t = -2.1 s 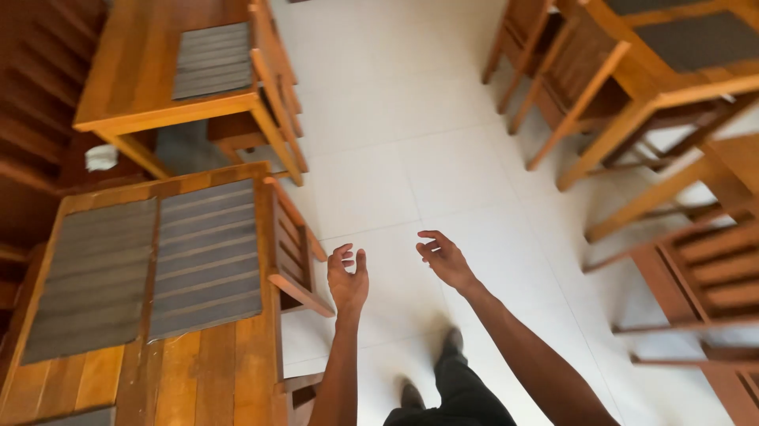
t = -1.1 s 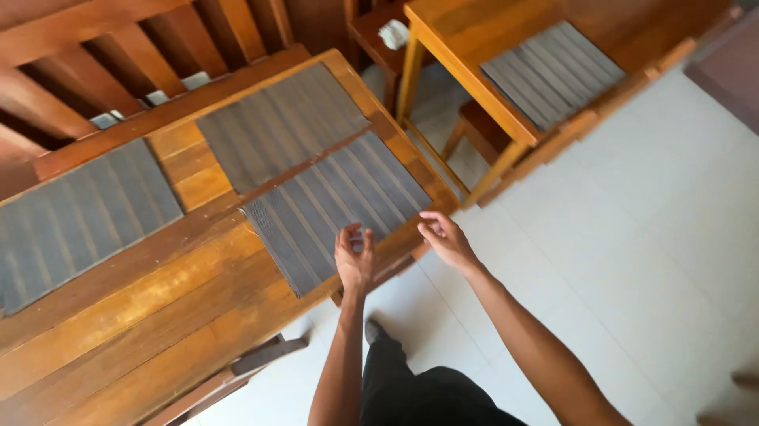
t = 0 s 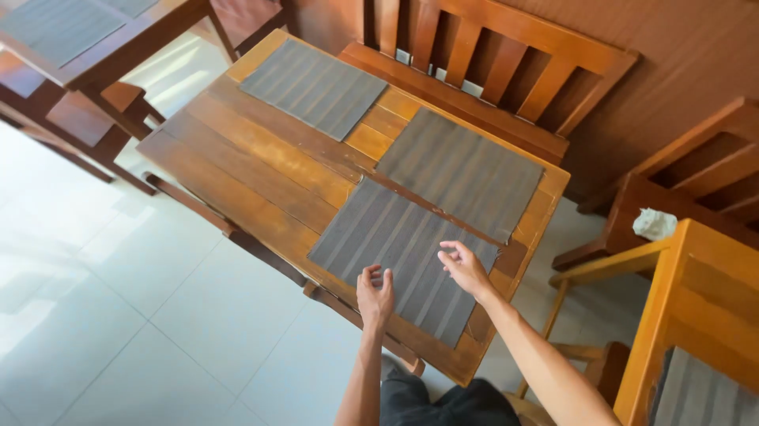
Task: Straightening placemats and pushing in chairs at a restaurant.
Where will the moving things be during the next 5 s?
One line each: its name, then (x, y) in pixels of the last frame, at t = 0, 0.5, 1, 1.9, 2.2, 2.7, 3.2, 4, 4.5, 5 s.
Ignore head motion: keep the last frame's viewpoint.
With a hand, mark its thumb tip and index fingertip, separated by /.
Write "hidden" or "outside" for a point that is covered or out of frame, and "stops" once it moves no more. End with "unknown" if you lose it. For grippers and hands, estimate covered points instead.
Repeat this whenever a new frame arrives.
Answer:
blue-grey striped placemat: (403, 257) (403, 257) (380, 266) (261, 271) (159, 306) (92, 288) (40, 216) (75, 95) (144, 45) (210, 37)
left hand: (389, 271)/(379, 267) (382, 280)/(370, 281) (375, 308)/(347, 323) (227, 340)/(215, 329) (116, 379)/(101, 361) (50, 350)/(41, 337) (9, 266)/(3, 255) (41, 110)/(51, 101) (122, 55)/(129, 47) (203, 30)/(214, 26)
right hand: (440, 255)/(440, 245) (420, 238)/(420, 229) (415, 244)/(416, 221) (313, 234)/(308, 231) (226, 265)/(222, 264) (159, 255)/(159, 251) (106, 199)/(108, 197) (128, 113)/(134, 114) (176, 73)/(184, 77) (226, 79)/(232, 81)

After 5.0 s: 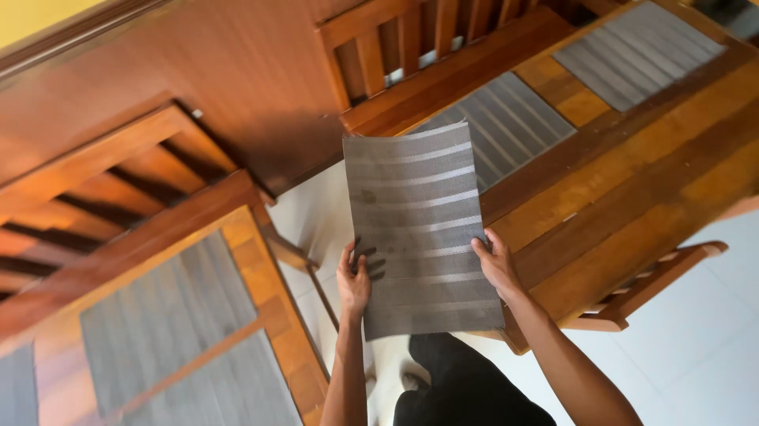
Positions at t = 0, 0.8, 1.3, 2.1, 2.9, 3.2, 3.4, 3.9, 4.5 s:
blue-grey striped placemat: (421, 232) (508, 129) (528, 136) (534, 138) (425, 96) stops
left hand: (362, 256)/(357, 239) (459, 103)/(461, 92) (489, 109)/(491, 101) (491, 119)/(492, 103) (593, 325)/(605, 319) (601, 394)/(607, 387) outside outside outside
right hand: (473, 238)/(469, 234) (542, 145)/(549, 148) (551, 162)/(564, 170) (553, 172)/(577, 178) (574, 359)/(590, 381) outside outside outside outside

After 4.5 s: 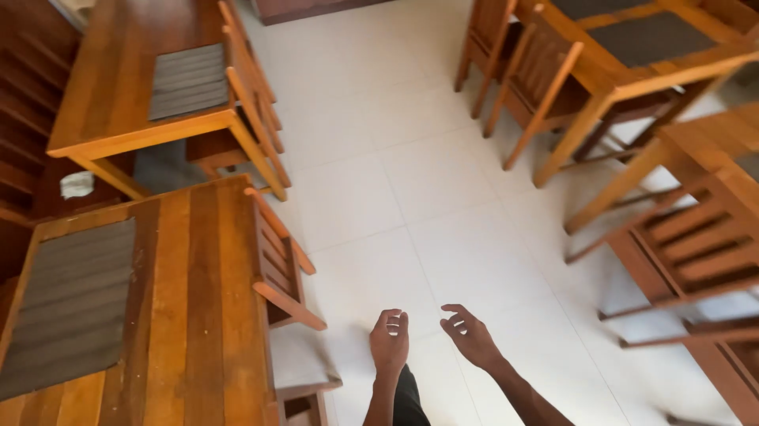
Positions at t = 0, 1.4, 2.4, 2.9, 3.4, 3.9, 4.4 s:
brown-grey striped placemat: (69, 305) (69, 305) (69, 305) (69, 305) (69, 305) (7, 274) (8, 256)
left hand: (404, 315)/(401, 314) (224, 176)/(219, 180) (105, 196)/(104, 205) (105, 239)/(112, 253) (113, 262)/(136, 271) (107, 269)/(130, 274) (102, 256)/(111, 266)
right hand: (442, 323)/(444, 310) (250, 164)/(249, 165) (104, 178)/(99, 184) (63, 223)/(59, 231) (54, 275)/(37, 287) (49, 286)/(25, 297) (44, 279)/(43, 283)

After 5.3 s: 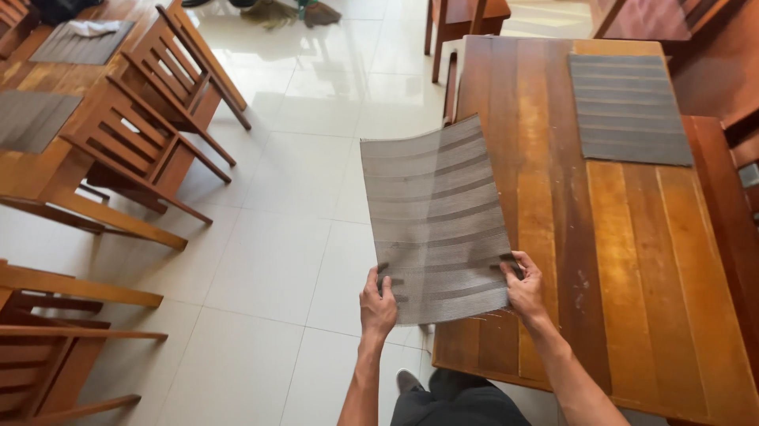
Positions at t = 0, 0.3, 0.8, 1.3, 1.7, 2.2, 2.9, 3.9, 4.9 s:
brown-grey striped placemat: (436, 225) (366, 185) (319, 123) (328, 53) outside outside outside outside (700, 132)
left hand: (387, 276)/(382, 266) (341, 250)/(342, 240) (303, 191)/(307, 184) (309, 120)/(315, 118) (336, 52)/(342, 51) (373, 1)/(379, 2) outside (598, 7)/(604, 18) (712, 137)/(716, 150)
right hand: (501, 261)/(500, 255) (450, 227)/(449, 222) (403, 192)/(404, 187) (396, 135)/(397, 133) (411, 66)/(413, 64) (436, 34)/(438, 33) (484, 18)/(485, 20) (552, 63)/(553, 68) (600, 150)/(594, 157)

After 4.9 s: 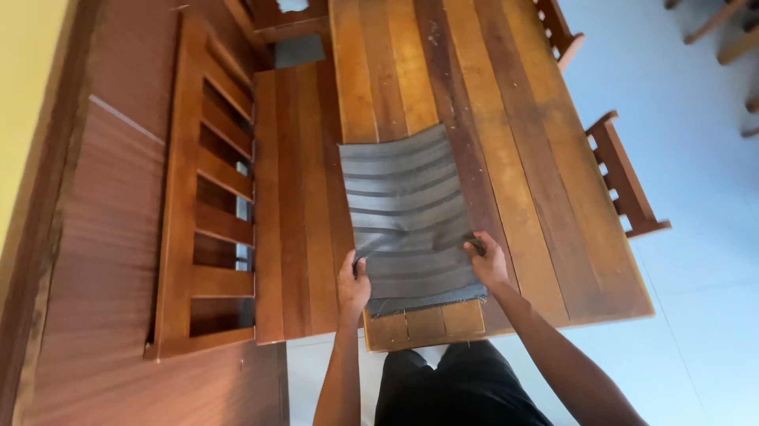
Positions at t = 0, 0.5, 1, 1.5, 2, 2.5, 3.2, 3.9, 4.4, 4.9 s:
brown-grey striped placemat: (407, 217) (413, 220) (419, 214) (418, 209) (412, 233) (412, 233) (412, 233) (412, 233) (412, 233) hidden
left hand: (362, 258)/(357, 248) (377, 266)/(361, 252) (384, 264)/(368, 251) (389, 267)/(371, 255) (389, 287)/(369, 270) (436, 308)/(417, 291) (570, 278)/(555, 263) (697, 215)/(676, 199) (703, 107)/(680, 95) (680, 49)/(665, 36)
right hand: (466, 244)/(471, 237) (473, 249)/(482, 243) (475, 253)/(489, 240) (470, 255)/(487, 239) (471, 276)/(483, 254) (495, 290)/(497, 266) (598, 273)/(593, 254) (724, 205)/(711, 185) (746, 92)/(735, 78) (721, 31)/(709, 22)

